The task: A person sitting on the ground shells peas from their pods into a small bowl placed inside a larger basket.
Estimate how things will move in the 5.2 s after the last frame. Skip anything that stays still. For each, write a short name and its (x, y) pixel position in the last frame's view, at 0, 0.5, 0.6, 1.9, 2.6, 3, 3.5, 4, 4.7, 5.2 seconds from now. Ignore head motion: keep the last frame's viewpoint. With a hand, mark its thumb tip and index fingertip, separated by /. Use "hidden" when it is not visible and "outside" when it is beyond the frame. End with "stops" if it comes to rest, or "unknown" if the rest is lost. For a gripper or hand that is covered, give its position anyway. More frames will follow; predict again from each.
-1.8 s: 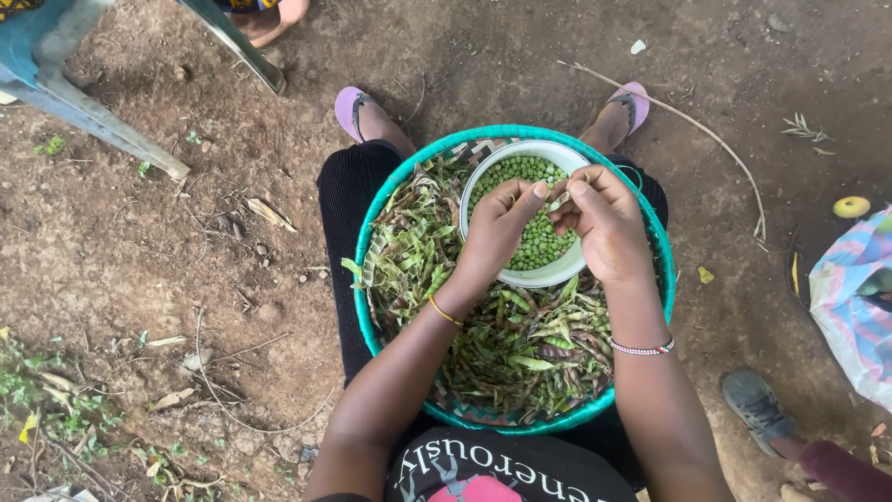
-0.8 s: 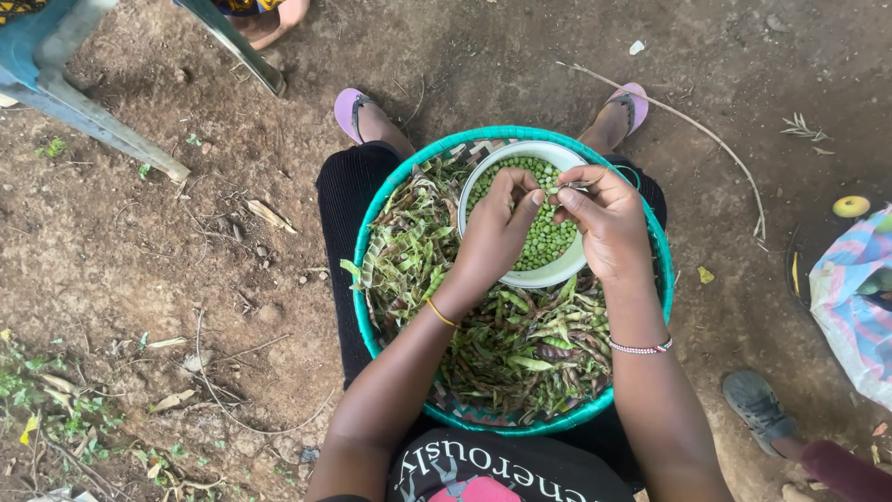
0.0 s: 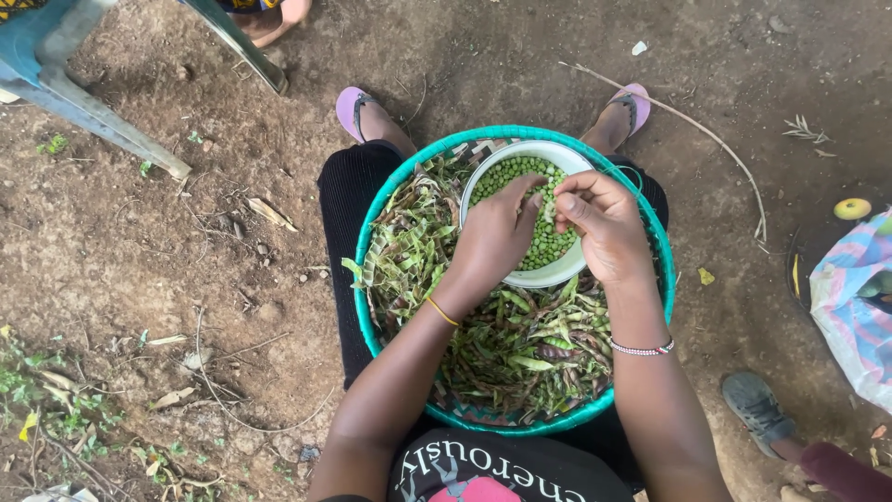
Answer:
left hand: (533, 193)/(543, 182) (545, 203)/(551, 196) (547, 205)/(551, 196) (537, 191)/(540, 195) (528, 222)/(515, 242) (453, 378)/(451, 345) (496, 331)/(493, 320) (486, 333)/(498, 315) (500, 371)/(523, 334) (506, 361)/(522, 355)
right hand: (558, 198)/(557, 191) (564, 198)/(562, 178) (564, 198)/(560, 180) (554, 199)/(561, 187) (583, 191)/(577, 182) stops

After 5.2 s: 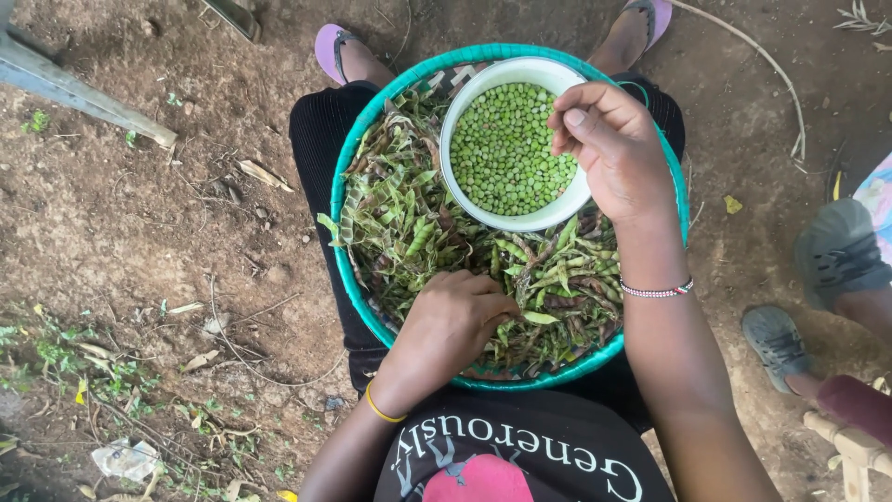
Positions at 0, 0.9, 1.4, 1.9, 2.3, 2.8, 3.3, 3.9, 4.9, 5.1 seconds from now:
green-brown pea pod: hidden (536, 115) (550, 134) (555, 133) (544, 126) (525, 132) (529, 125) (521, 135) (536, 129) (536, 125)
left hand: (494, 320)/(512, 313) (549, 127)/(520, 108) (532, 131)/(547, 155) (532, 133)/(548, 163) (534, 133)/(534, 123) (501, 119)/(520, 134) (519, 123)/(525, 135) (510, 117)/(500, 98) (525, 132)/(527, 107) (524, 132)/(525, 109)
right hand: (573, 120)/(564, 107) (562, 122)/(550, 105) (567, 121)/(548, 120) (577, 122)/(556, 123) (561, 130)/(562, 115) (545, 136)/(544, 128) (537, 128)/(538, 115) (533, 137)/(539, 124) (549, 118)/(540, 117) (558, 116)/(550, 107)

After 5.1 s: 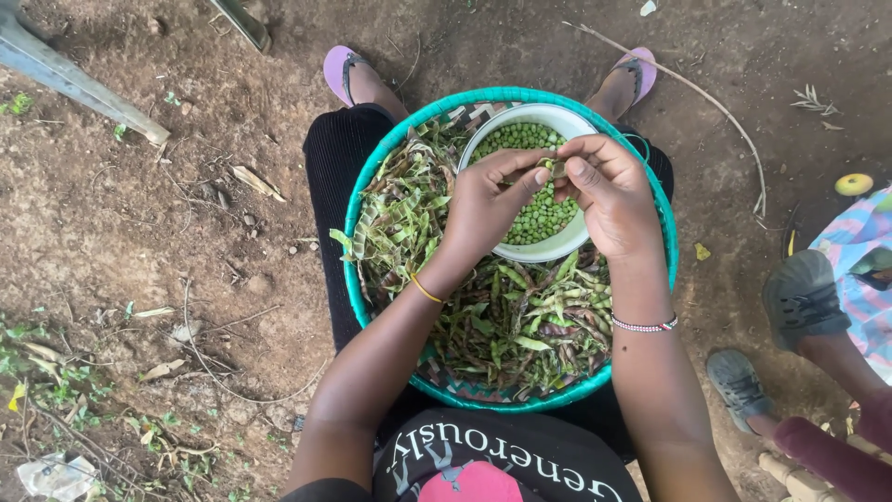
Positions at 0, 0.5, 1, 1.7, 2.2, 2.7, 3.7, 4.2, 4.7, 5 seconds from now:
green-brown pea pod: (552, 166) (554, 166) (552, 171) (532, 175) (533, 170) (531, 166) hidden hidden hidden hidden
left hand: (543, 172)/(544, 151) (541, 166)/(548, 153) (546, 174)/(550, 172) (532, 170)/(544, 165) (524, 164)/(531, 159) (522, 161)/(533, 160) (497, 320)/(504, 298) (553, 419)/(565, 337) (467, 337)/(472, 328) (453, 337)/(451, 340)
right hand: (573, 160)/(564, 152) (572, 157)/(562, 152) (577, 155)/(564, 157) (553, 175)/(554, 157) (567, 156)/(549, 153) (548, 172)/(537, 147) (607, 153)/(601, 136) (591, 159)/(583, 145) stops

